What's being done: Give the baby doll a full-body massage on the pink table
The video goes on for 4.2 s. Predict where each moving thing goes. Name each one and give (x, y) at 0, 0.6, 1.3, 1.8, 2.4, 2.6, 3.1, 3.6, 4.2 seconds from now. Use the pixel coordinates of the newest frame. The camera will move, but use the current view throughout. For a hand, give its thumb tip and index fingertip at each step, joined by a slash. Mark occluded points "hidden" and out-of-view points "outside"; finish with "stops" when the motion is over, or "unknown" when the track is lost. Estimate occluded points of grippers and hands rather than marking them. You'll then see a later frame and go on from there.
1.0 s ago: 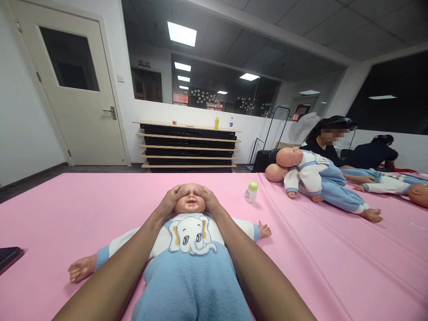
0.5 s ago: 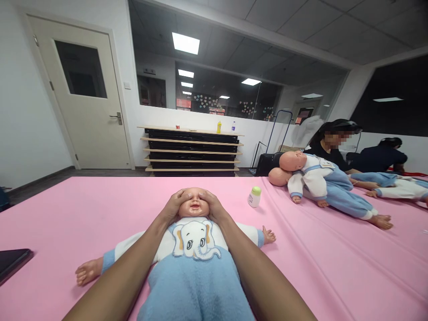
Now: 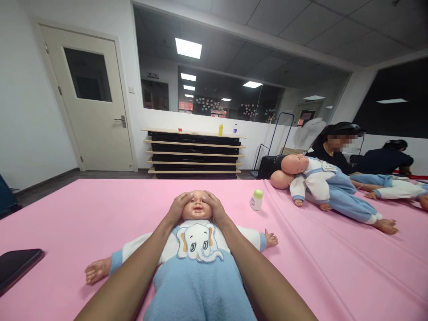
left hand: (193, 195)/(196, 195) (189, 193)/(189, 194) (198, 214)/(190, 192) stops

